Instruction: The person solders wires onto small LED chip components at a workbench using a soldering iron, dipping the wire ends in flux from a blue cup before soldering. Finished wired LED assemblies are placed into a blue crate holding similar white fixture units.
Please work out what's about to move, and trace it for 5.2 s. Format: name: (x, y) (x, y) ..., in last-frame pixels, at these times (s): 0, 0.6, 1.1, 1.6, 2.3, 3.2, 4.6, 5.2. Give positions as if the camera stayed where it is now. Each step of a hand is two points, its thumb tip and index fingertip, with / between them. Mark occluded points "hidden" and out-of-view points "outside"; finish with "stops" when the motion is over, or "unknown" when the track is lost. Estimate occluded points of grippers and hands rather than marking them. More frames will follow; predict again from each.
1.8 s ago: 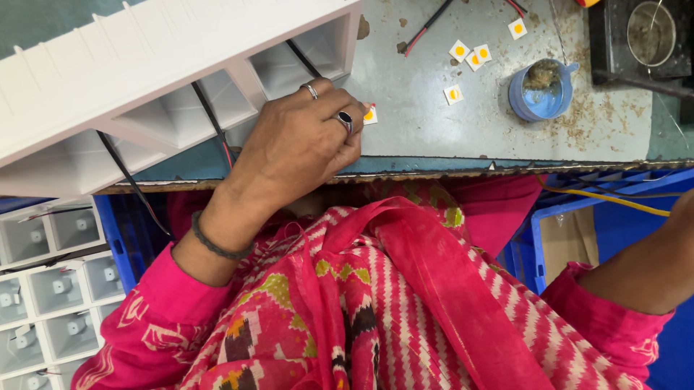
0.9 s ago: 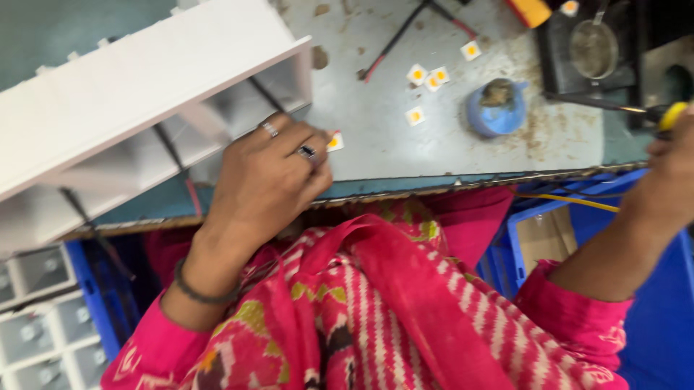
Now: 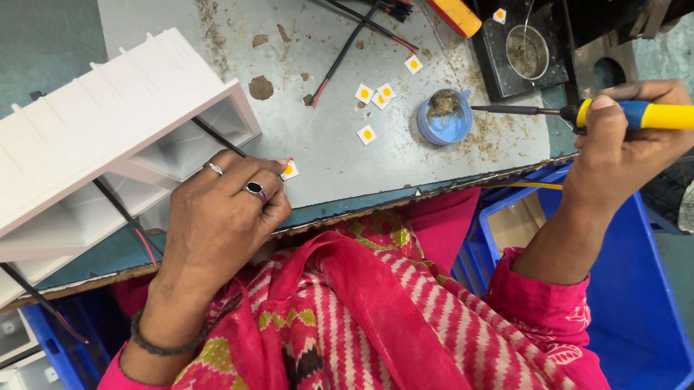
yellow and blue soldering iron: (594, 113) (604, 116) (455, 179) (429, 174) (424, 174) (430, 176) (590, 147) (516, 139)
black and red wire lead: (125, 214) (125, 214) (125, 214) (125, 214) (125, 214) (125, 214) (125, 214) (122, 199)
left hand: (277, 188)/(273, 186) (277, 186)/(271, 187) (290, 185)/(279, 183) (295, 183)/(285, 179) (294, 183)/(285, 174) (292, 180)/(281, 177) (277, 184)/(273, 185) (137, 241)/(147, 209)
right hand: (608, 102)/(615, 106) (623, 102)/(628, 106) (433, 171)/(449, 167) (397, 172)/(413, 167) (396, 171)/(409, 165) (401, 172)/(415, 167) (620, 149)/(603, 139) unknown

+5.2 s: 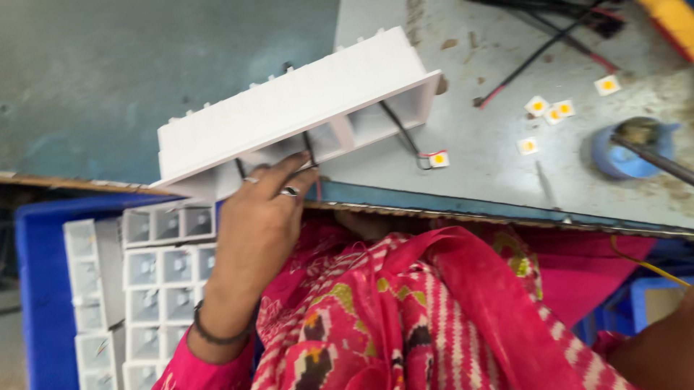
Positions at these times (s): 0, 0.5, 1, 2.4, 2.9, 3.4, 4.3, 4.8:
yellow and blue soldering iron: outside (645, 178) (578, 216) outside (540, 118) (550, 106) (537, 115) (533, 115)
blue flux cup: (632, 148) (632, 148) (632, 148) (647, 138) (430, 122) (419, 123) stops
white three-compartment light fixture: (295, 114) (295, 114) (295, 114) (308, 72) (303, 68) stops
black and red wire lead: (310, 154) (311, 138) (291, 131) (351, 93) (399, 128) stops
left hand: (302, 190)/(316, 168) (352, 168)/(353, 162) (313, 146)/(308, 148) (371, 126)/(368, 123) (397, 146)/(392, 146) (408, 141)/(397, 143) (405, 142)/(396, 143) (401, 142)/(392, 144)

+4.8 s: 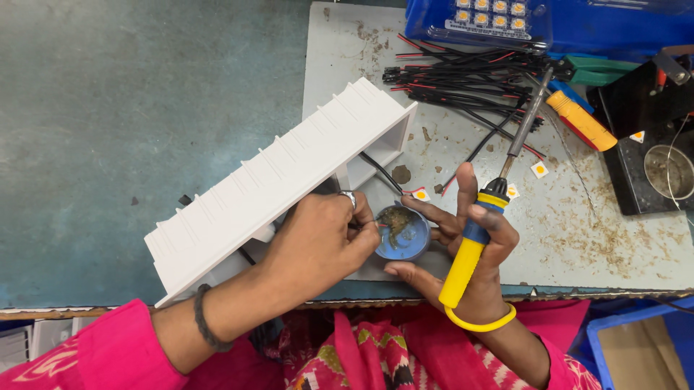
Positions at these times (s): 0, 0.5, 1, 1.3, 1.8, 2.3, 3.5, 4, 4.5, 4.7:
yellow and blue soldering iron: (489, 204) (492, 203) (491, 202) (508, 202) (524, 207) (514, 201) (513, 208) (507, 212) (509, 211) (532, 213)
blue flux cup: (400, 232) (402, 232) (401, 232) (411, 225) (424, 220) (416, 223) (415, 224) (410, 227) (412, 227) (432, 222)
left hand: (372, 228)/(363, 228) (373, 224)/(362, 225) (373, 223)/(364, 223) (375, 225)/(364, 227) (365, 221)/(366, 214) (363, 229)/(367, 222) (366, 230)/(356, 226) (366, 232)/(355, 228) (369, 227)/(358, 223) (371, 223)/(360, 219)
right hand: (389, 269)/(464, 216) (389, 269)/(465, 217) (388, 267)/(463, 215) (396, 263)/(482, 213) (407, 254)/(495, 216) (401, 258)/(492, 210) (398, 260)/(484, 221) (396, 260)/(476, 225) (395, 259)/(479, 221) (423, 255)/(522, 220)

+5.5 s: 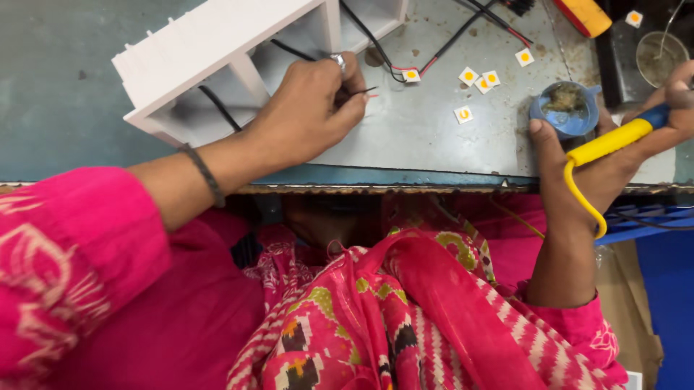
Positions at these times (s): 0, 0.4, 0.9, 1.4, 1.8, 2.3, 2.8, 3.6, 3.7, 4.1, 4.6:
yellow and blue soldering iron: (654, 117) (657, 138) (521, 84) (516, 114) (469, 107) (451, 119) (451, 118) (645, 114) (664, 129) outside outside
blue flux cup: (565, 110) (560, 112) (560, 112) (560, 112) (560, 112) (560, 112) (560, 112) (527, 102) stops
white three-compartment light fixture: (255, 54) (255, 54) (255, 54) (289, 70) (290, 53) (295, 52) (307, 67) stops
black and red wire lead: (309, 58) (311, 69) (321, 90) (348, 100) (335, 84) (327, 93) (330, 101) (321, 103) (320, 103) (317, 108) (315, 108)
white LED chip with yellow dot: (463, 115) (463, 115) (465, 119) (414, 130) (399, 134) (382, 146) (379, 145) (373, 152) (372, 153) (369, 159) (369, 163)
left hand: (365, 98)/(353, 93) (359, 118)/(348, 115) (368, 134)/(363, 132) (381, 142)/(386, 120) (377, 136)/(373, 130) (359, 155)/(358, 144) (357, 165)/(361, 150) (351, 167)/(349, 155) (349, 169)/(346, 156) (342, 177)/(331, 165) (342, 181)/(331, 167)
right hand: (543, 144)/(662, 116) (529, 151)/(634, 125) (475, 133)/(505, 88) (441, 151)/(487, 121) (401, 149)/(444, 115) (388, 160)/(426, 128) (387, 158)/(425, 127) (521, 140)/(623, 113) (561, 142)/(657, 121) outside outside

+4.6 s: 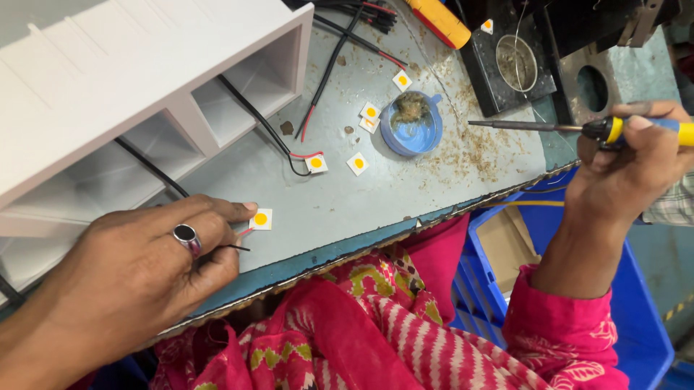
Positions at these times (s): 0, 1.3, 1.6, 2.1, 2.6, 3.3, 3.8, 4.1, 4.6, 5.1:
yellow and blue soldering iron: (620, 130) (611, 119) (612, 137) (486, 216) (435, 218) (444, 213) (427, 209) (429, 209) (431, 204) (436, 204)
black and red wire lead: (161, 175) (167, 172) (171, 173) (183, 164) stops
white LED chip with yellow dot: (260, 219) (267, 217) (268, 214) (270, 205) stops
left hand: (231, 254)/(210, 244) (242, 254)/(240, 228) (241, 248)/(242, 229) (247, 231)/(242, 219) (252, 233)/(253, 213) stops
right hand: (646, 126)/(633, 127) (632, 116)/(623, 116) (641, 136)/(624, 139) (482, 212)/(488, 196) (397, 215)/(409, 201) (398, 209)/(410, 196) (385, 201)/(397, 190) (389, 200)/(401, 189) (391, 196)/(401, 190) (394, 199)/(407, 191)

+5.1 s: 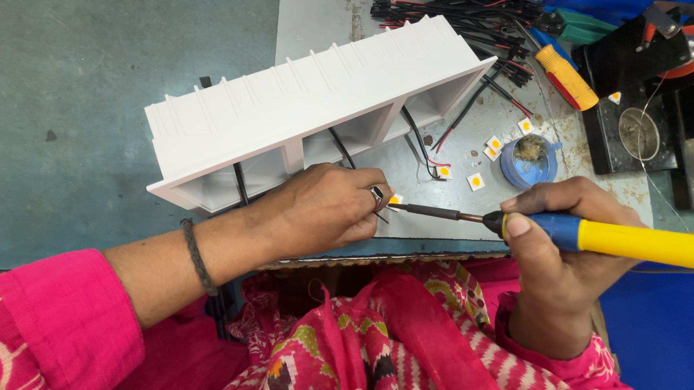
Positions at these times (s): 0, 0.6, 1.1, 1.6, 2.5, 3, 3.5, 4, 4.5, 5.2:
yellow and blue soldering iron: (551, 230) (608, 240) (479, 199) (496, 197) (488, 174) (475, 174) (477, 178) (684, 250) outside outside
black and red wire lead: (344, 152) (346, 152) (341, 143) (351, 130) (344, 134) (342, 139) (343, 140) (340, 143) (334, 144) (334, 141)
left hand: (371, 219)/(374, 206) (373, 221)/(366, 210) (378, 218)/(354, 216) (400, 197)/(392, 190) (395, 210)/(393, 200) (378, 211)/(373, 204) (374, 214)/(375, 200) (374, 216)/(372, 206) stops
right hand: (514, 215)/(522, 215) (630, 246)/(625, 220) (443, 217)/(458, 212) (423, 219)/(470, 205) (419, 201)/(464, 180) (405, 200)/(449, 179) (403, 205)/(450, 184) (660, 270)/(693, 246) outside outside

